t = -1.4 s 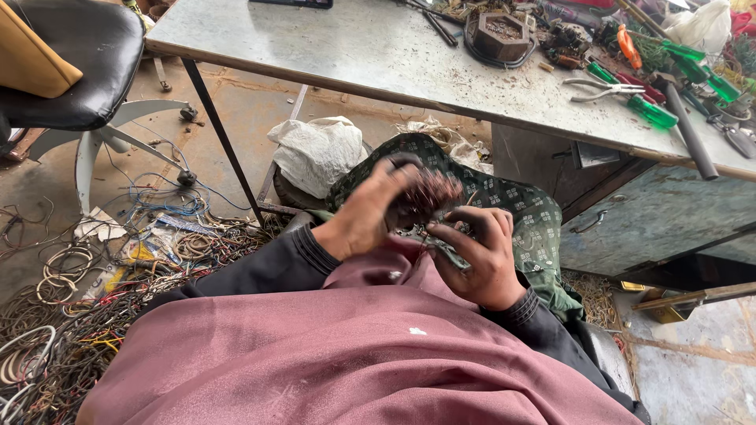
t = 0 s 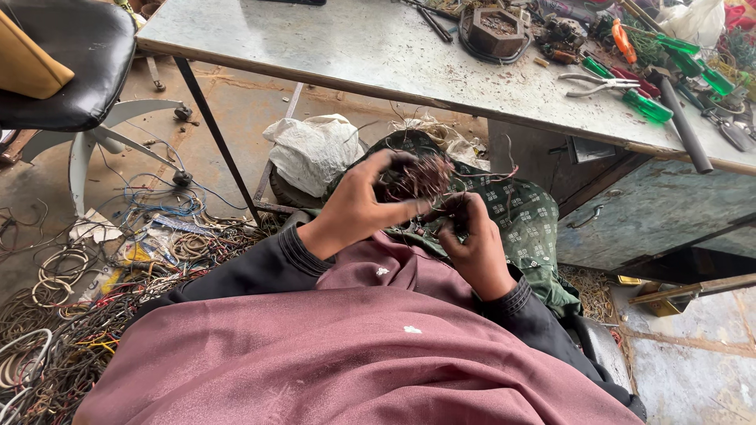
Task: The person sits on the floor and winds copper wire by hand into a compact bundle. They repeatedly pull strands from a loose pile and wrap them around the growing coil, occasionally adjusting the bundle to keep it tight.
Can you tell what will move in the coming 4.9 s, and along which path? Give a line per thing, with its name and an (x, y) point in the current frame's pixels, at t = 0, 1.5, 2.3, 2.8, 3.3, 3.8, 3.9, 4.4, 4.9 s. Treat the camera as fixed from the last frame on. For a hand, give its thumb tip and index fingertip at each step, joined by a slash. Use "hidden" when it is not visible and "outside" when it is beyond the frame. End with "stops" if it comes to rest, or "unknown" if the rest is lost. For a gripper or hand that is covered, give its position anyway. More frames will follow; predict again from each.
copper wire bundle: (418, 179) (377, 145) (207, 67) (350, 105) (423, 152) (416, 172) (418, 182) (422, 190) (432, 261)
left hand: (423, 212)/(418, 166) (384, 173)/(393, 123) (181, 55)/(218, 62) (355, 119)/(363, 94) (416, 141)/(433, 143) (425, 172)/(409, 155) (430, 184)/(423, 166) (434, 226)/(419, 168) (406, 272)/(451, 242)
right hand: (445, 221)/(451, 201) (492, 185)/(502, 192) (594, 190)/(569, 198) (600, 192)/(560, 150) (448, 228)/(438, 202) (453, 218)/(479, 168) (452, 219)/(461, 177) (468, 228)/(459, 196) (456, 244)/(454, 229)

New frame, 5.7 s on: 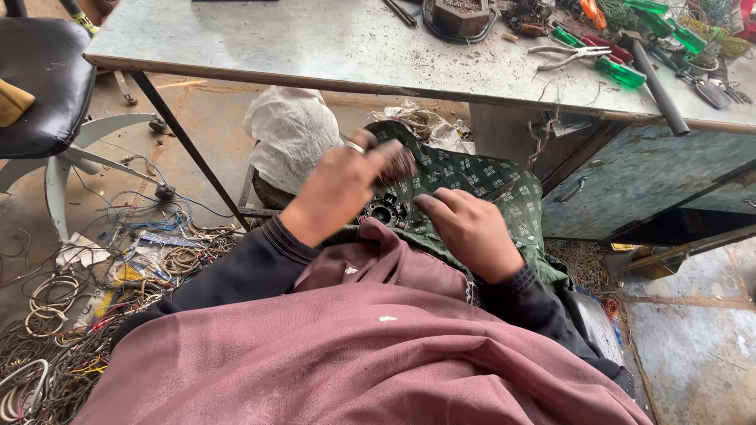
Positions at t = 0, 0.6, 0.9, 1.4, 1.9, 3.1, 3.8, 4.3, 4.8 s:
copper wire bundle: (392, 164) (431, 223) (409, 158) (413, 182) (415, 209) (312, 110) (298, 106) (339, 157) (332, 115)
left hand: (372, 176)/(395, 142) (422, 255)/(429, 169) (405, 198)/(409, 126) (401, 205)/(418, 153) (419, 238)/(428, 193) (338, 131)/(316, 83) (319, 119)/(303, 85) (316, 123)/(358, 132) (304, 106)/(341, 108)
right hand: (431, 214)/(419, 198) (452, 203)/(440, 197) (432, 201)/(433, 178) (424, 221)/(425, 204) (435, 233)/(447, 179) (488, 187)/(483, 178) (448, 189)/(508, 122) (487, 169)/(544, 164) (426, 200)/(452, 155)

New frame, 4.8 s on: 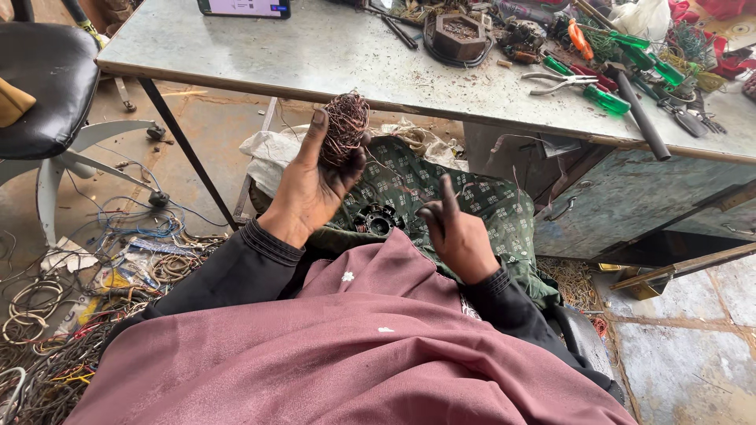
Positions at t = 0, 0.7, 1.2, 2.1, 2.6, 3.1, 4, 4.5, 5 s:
copper wire bundle: (343, 130) (400, 222) (426, 196) (615, 159) (620, 146) (475, 234) (541, 132) (454, 227) (534, 134)
left hand: (318, 121)/(350, 125) (390, 243)/(412, 205) (411, 205)/(421, 178) (357, 119)/(346, 72) (470, 205)/(476, 188) (419, 159)/(441, 148) (450, 193)/(457, 177) (429, 180)/(439, 166) (439, 178)/(442, 162)
right hand: (427, 214)/(453, 172) (437, 222)/(451, 179) (429, 230)/(439, 176) (677, 162)/(634, 126) (609, 175)/(678, 131) (494, 258)/(478, 201) (518, 159)/(570, 128) (472, 250)/(458, 198) (575, 151)/(524, 132)

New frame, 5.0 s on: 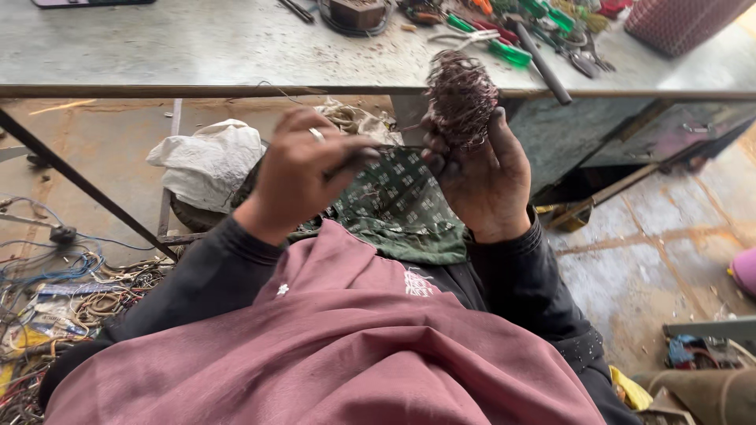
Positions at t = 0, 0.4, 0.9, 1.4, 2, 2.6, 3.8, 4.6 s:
copper wire bundle: (461, 100) (494, 88) (494, 95) (387, 191) (432, 113) (391, 198) (406, 144) (466, 121)
left hand: (370, 163)/(370, 145) (380, 187)/(398, 165) (391, 201)/(377, 199) (300, 97)/(303, 92) (373, 162)/(373, 122) (369, 186)/(381, 162) (355, 158)/(365, 154) (358, 140)/(372, 108)
right hand: (504, 114)/(451, 100) (532, 103)/(506, 85) (474, 117)/(513, 81) (410, 211)/(395, 153) (426, 142)/(454, 107) (415, 226)/(393, 166) (413, 171)/(407, 117) (503, 142)/(465, 98)

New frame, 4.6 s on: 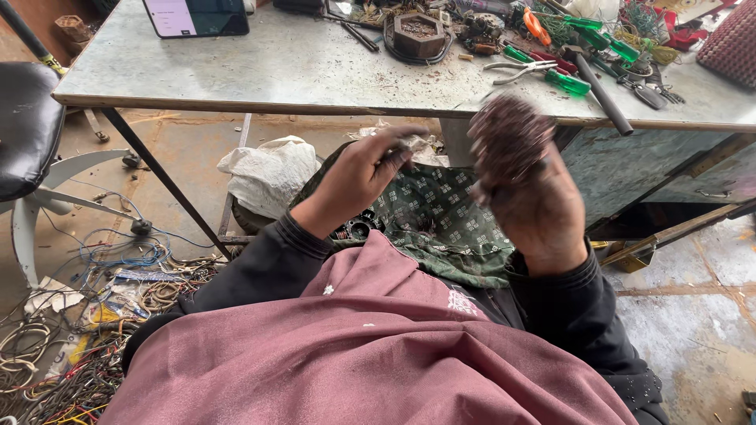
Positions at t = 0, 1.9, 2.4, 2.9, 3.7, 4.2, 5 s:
copper wire bundle: (510, 142) hidden (441, 148) (435, 147) (424, 146) (408, 170) (399, 167)
left hand: (407, 158)/(421, 130) (578, 259)/(594, 247) (520, 307)/(536, 314) (516, 319)/(534, 334) (317, 169)/(314, 182) unknown

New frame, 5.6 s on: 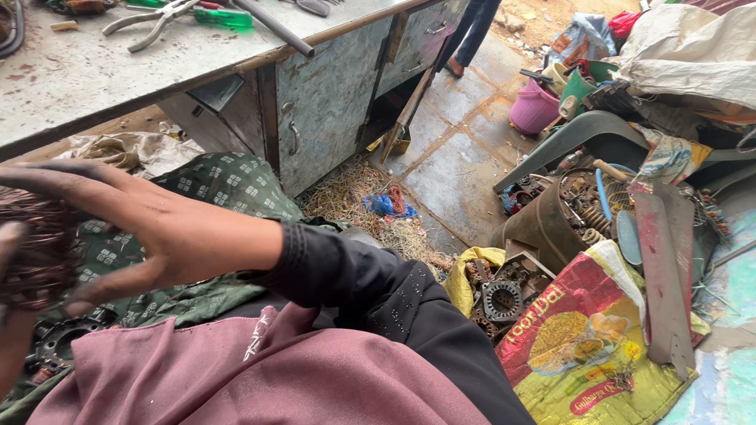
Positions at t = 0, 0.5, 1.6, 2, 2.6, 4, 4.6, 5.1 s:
copper wire bundle: (33, 248) (60, 250) (12, 246) (24, 235) (15, 220) (111, 175) (121, 164) (146, 159)
left hand: (52, 269)/(41, 225) (81, 292)/(24, 225) (37, 278)/(50, 250) (39, 280)/(37, 261) (47, 274)/(34, 232) (21, 227)/(24, 207) (89, 223)/(62, 199) (26, 227)/(12, 210)
right hand: (85, 313)/(27, 172) (82, 326)/(18, 178) (67, 324)/outside (58, 294)/(10, 181) (67, 270)/(10, 174) (140, 199)/(108, 142) (149, 192)/(118, 135) (157, 175)/(137, 136)

